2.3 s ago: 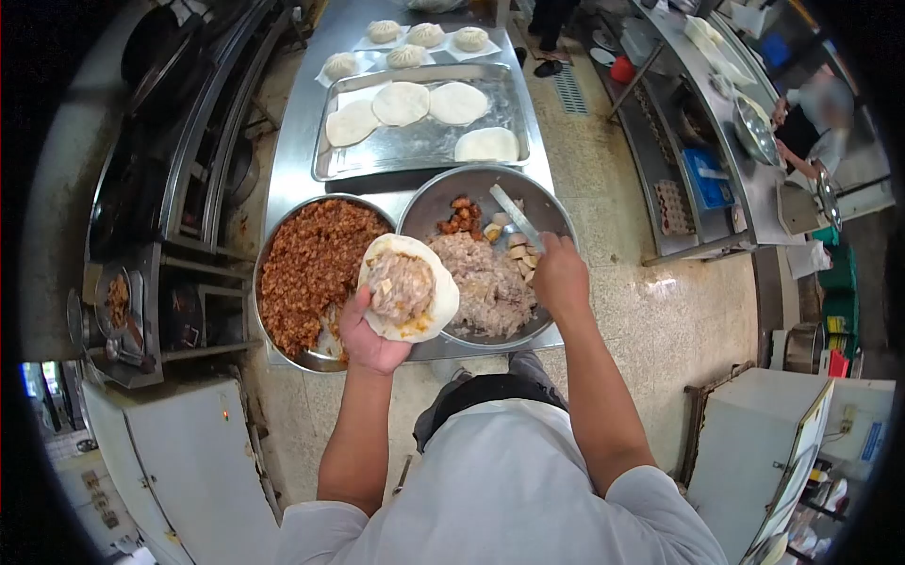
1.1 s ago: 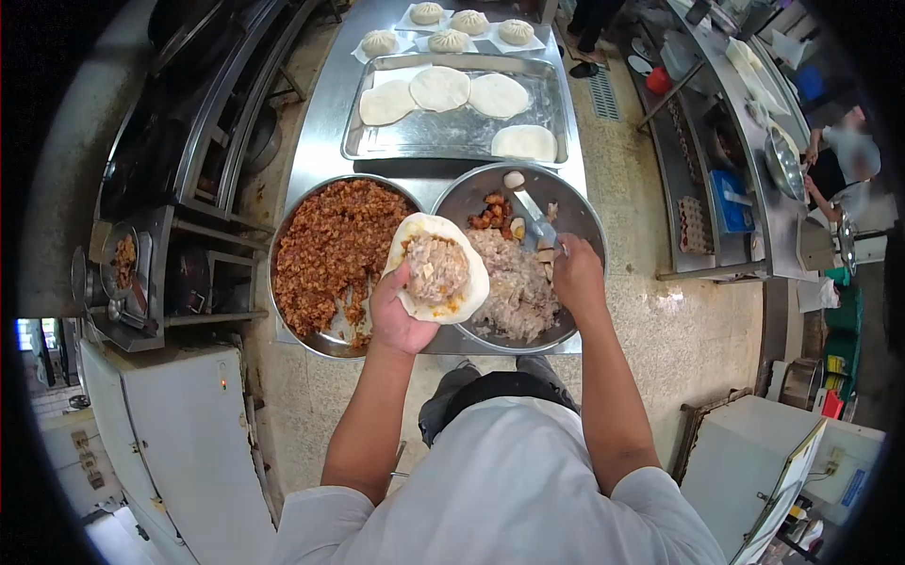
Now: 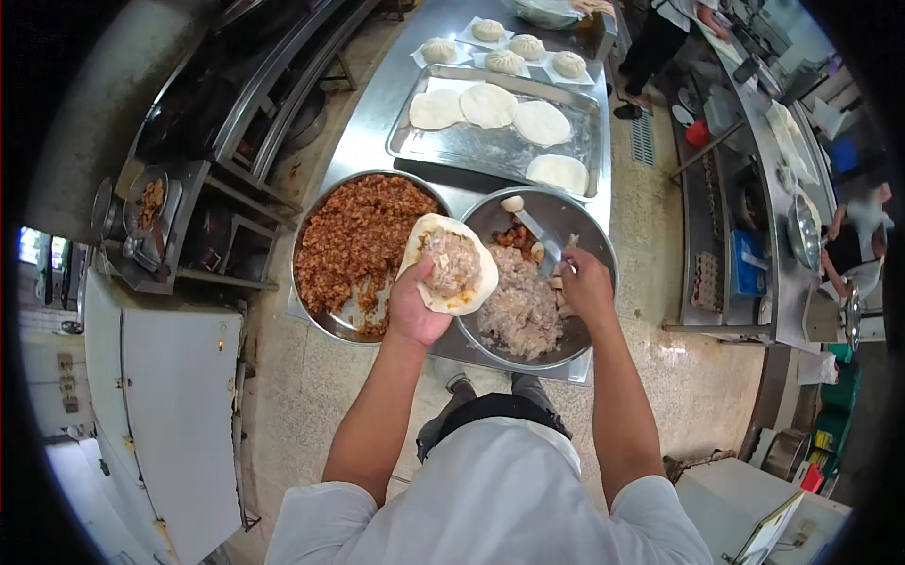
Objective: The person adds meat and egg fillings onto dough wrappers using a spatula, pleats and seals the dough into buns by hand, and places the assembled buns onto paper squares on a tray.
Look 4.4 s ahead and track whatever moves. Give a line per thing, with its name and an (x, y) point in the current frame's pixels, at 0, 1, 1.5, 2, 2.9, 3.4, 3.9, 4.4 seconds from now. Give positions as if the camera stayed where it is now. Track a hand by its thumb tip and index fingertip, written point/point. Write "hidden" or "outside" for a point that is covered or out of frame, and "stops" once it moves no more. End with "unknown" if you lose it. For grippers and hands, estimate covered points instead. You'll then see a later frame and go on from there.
filled dough wrapper / bun: (448, 264) (505, 284) (488, 295) (479, 276) (454, 267) (507, 303) (654, 400) (719, 397)
metal spatula: (543, 239) (556, 302) (524, 312) (537, 323) (569, 322) (536, 332) (525, 342) (513, 352)
boiled egg piece: (512, 203) (511, 278) (483, 298) (484, 271) (446, 255) (478, 297) (648, 414) (710, 401)
left hand: (426, 258)/(443, 235) (485, 283)/(504, 254) (464, 299)/(487, 265) (453, 272)/(473, 245) (405, 266)/(441, 232) (451, 276)/(502, 258) (651, 407)/(653, 379) (722, 382)/(718, 378)
right hand: (566, 266)/(568, 256) (613, 360)/(608, 332) (578, 350)/(569, 332) (588, 363)/(580, 342) (608, 357)/(605, 349) (564, 363)/(568, 351) (704, 402)/(674, 379) (744, 386)/(727, 375)

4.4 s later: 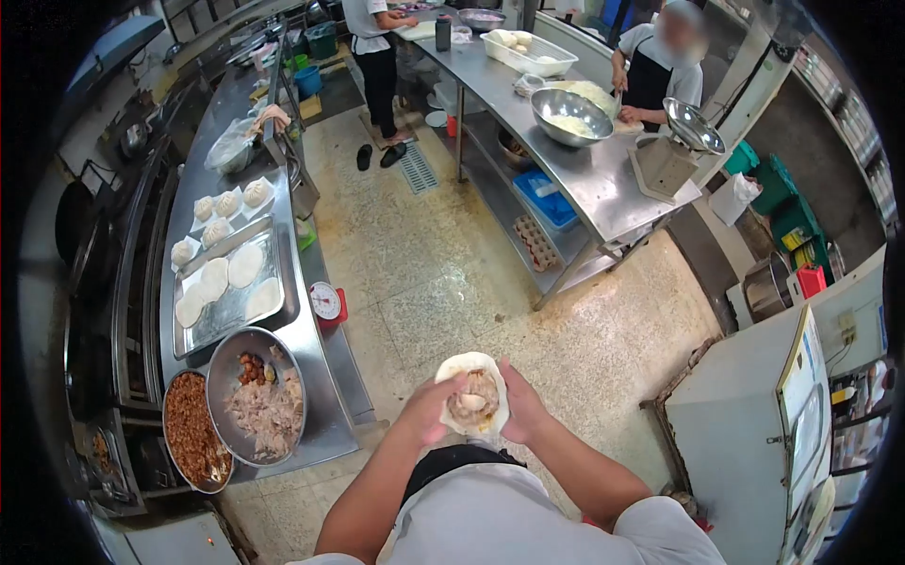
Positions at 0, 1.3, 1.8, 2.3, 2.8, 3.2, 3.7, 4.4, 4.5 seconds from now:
filled dough wrapper / bun: (472, 394) (474, 285) (520, 230) (511, 249) (512, 258) (504, 245) (490, 276) (413, 295) (393, 302)
boiled egg piece: (472, 403) (474, 291) (525, 235) (515, 254) (517, 263) (507, 248) (490, 279) (421, 292) (403, 301)
left hand: (458, 378)/(472, 370) (463, 272)/(471, 266) (502, 218)/(504, 211) (505, 237)/(502, 236) (495, 251)/(496, 244) (485, 236)/(485, 225) (484, 261)/(478, 260) (348, 293)/(400, 262) (327, 306)/(383, 268)
right hand: (500, 360)/(461, 367) (493, 251)/(464, 267) (556, 196)/(519, 207) (524, 214)/(497, 228) (540, 221)/(508, 236) (539, 210)/(504, 223) (507, 236)/(475, 255) (456, 279)/(439, 278) (441, 293)/(429, 289)

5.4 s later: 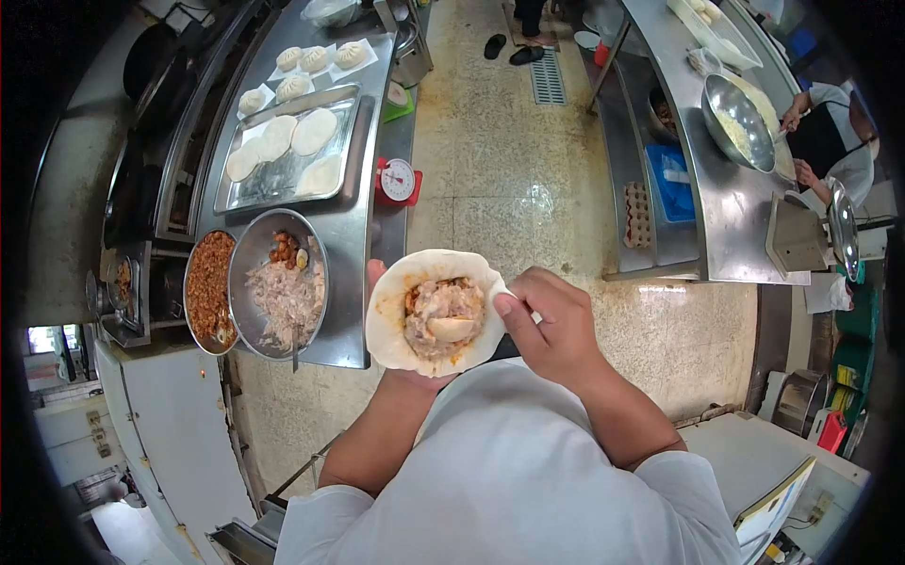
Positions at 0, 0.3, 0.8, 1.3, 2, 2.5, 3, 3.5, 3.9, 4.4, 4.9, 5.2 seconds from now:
filled dough wrapper / bun: (437, 312) (445, 306) (451, 295) (459, 291) (468, 294) (482, 292) (491, 296) (491, 299) (489, 296) (482, 296) (479, 285) (480, 286)
boiled egg piece: (451, 329) (457, 324) (465, 316) (467, 307) (471, 297) (487, 290) (500, 296) (507, 296) (507, 294) (498, 298) (495, 288) hidden
left hand: (365, 273)/(440, 257) (383, 268)/(453, 255) (378, 259)/(447, 237) (373, 261)/(451, 237) (370, 251)/(475, 242) (376, 249)/(490, 247) (408, 266)/(491, 242) (416, 283)/(498, 249) (428, 293)/(497, 248) (466, 295)/(497, 253) (487, 283)/(499, 252) (501, 293)/(497, 264)
right hand: (499, 305)/(507, 304) (499, 291)/(501, 279) (509, 278)/(515, 267) (513, 277)/(520, 273) (515, 273)/(522, 271) (533, 277)/(537, 270) (542, 284)/(547, 275) (537, 277)/(541, 272) (535, 279)/(539, 268) (526, 276)/(529, 266) (516, 272)/(517, 257) (516, 281)/(514, 264)

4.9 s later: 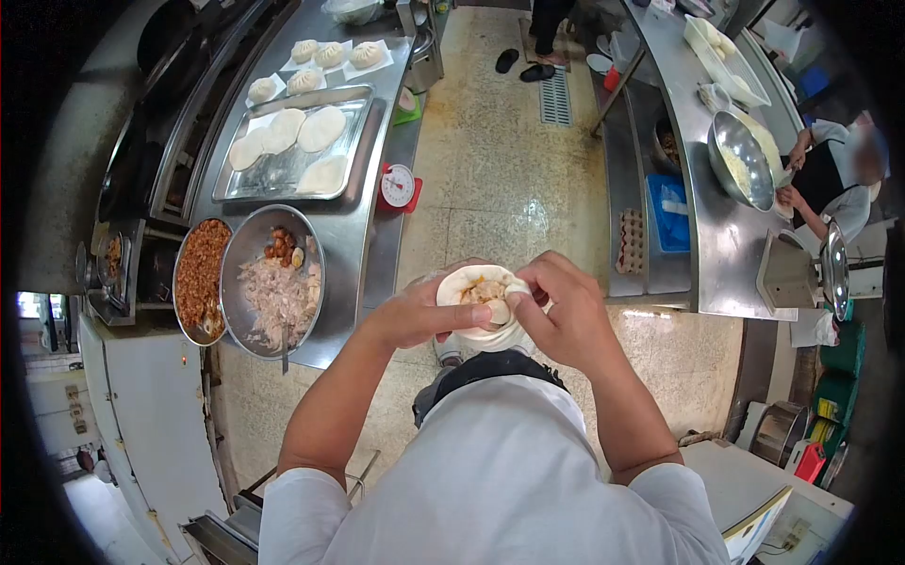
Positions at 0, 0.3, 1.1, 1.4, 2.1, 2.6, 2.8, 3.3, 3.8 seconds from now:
filled dough wrapper / bun: (482, 307) (483, 307) (475, 310) (472, 314) (465, 311) (462, 310) (459, 309) (463, 323) (466, 332)
left hand: (492, 306)/(503, 274) (503, 316)/(499, 286) (439, 263)/(500, 283) (401, 275)/(486, 272) (390, 274)/(479, 270) (385, 258)/(478, 281) (382, 260)/(482, 272) (401, 263)/(491, 276) (387, 274)/(488, 287)
right hand: (520, 297)/(523, 282) (520, 306)/(519, 289) (509, 302)/(518, 302) (505, 293)/(510, 286) (510, 309)/(510, 303) (506, 311)/(508, 306) (507, 311)/(508, 296) (507, 332)/(508, 314) (508, 342)/(512, 316)

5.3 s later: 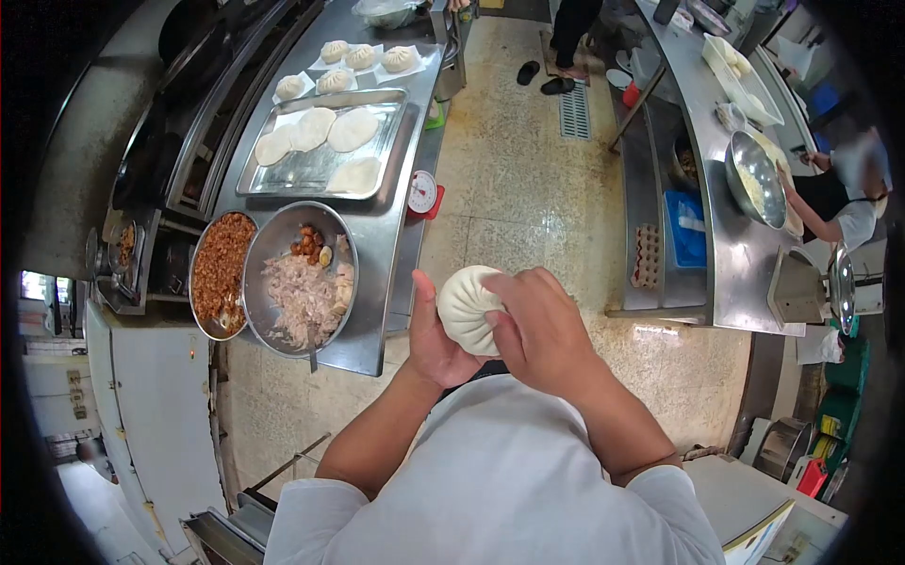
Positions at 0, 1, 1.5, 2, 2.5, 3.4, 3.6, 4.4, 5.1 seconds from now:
filled dough wrapper / bun: (474, 309) (423, 307) (460, 271) (531, 185) (518, 123) (383, 70) (379, 51) (408, 49) (406, 53)
left hand: (403, 272)/(498, 272) (378, 260)/(442, 262) (406, 228)/(486, 229) (457, 163)/(531, 149) (453, 113)/(517, 100) (336, 74)/(377, 65) (323, 69)/(349, 71) (290, 124)/(293, 118) (285, 122)/(285, 118)
right hand: (497, 311)/(503, 298) (433, 326)/(434, 312) (468, 289)/(471, 269) (553, 193)/(549, 171) (537, 120)/(541, 104) (391, 89)/(371, 53) (383, 35)/(373, 54) (407, 29)/(407, 55) unknown

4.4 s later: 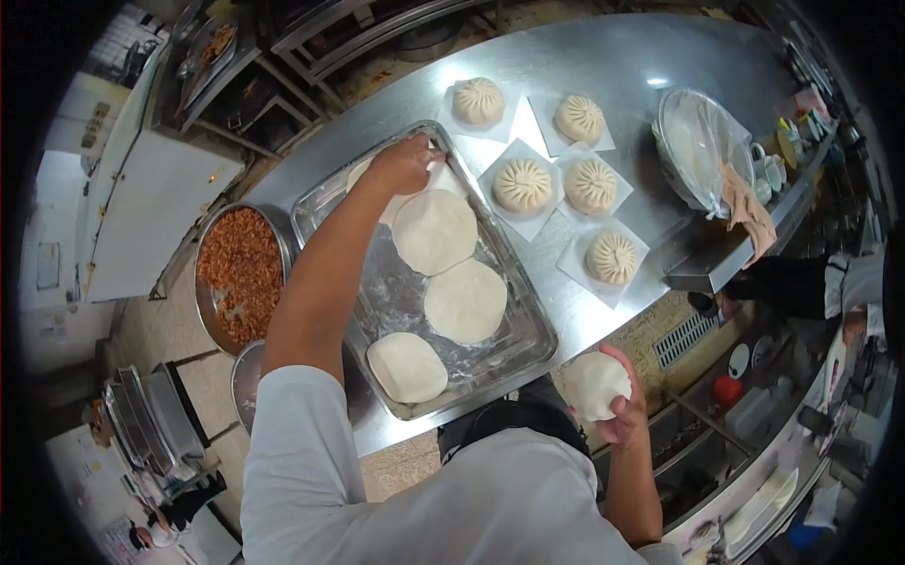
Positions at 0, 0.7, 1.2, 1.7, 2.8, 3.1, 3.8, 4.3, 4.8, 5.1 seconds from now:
filled dough wrapper / bun: (595, 386) (587, 386) (581, 386) (578, 379) (577, 381) (577, 383) (573, 380) (569, 376) (567, 346) (488, 294)
white paper square: (444, 178) (444, 178) (444, 178) (438, 164) (440, 164) (441, 165) (441, 166) (438, 169) (383, 140) (396, 272)
left hand: (425, 174)/(440, 159) (422, 164)/(432, 148) (414, 161)/(423, 157) (421, 147)/(419, 143) (422, 159)/(435, 146) (420, 158)/(443, 138) (429, 156)/(448, 142) (431, 160)/(440, 150) (370, 162)/(375, 148) (367, 276)/(375, 240)

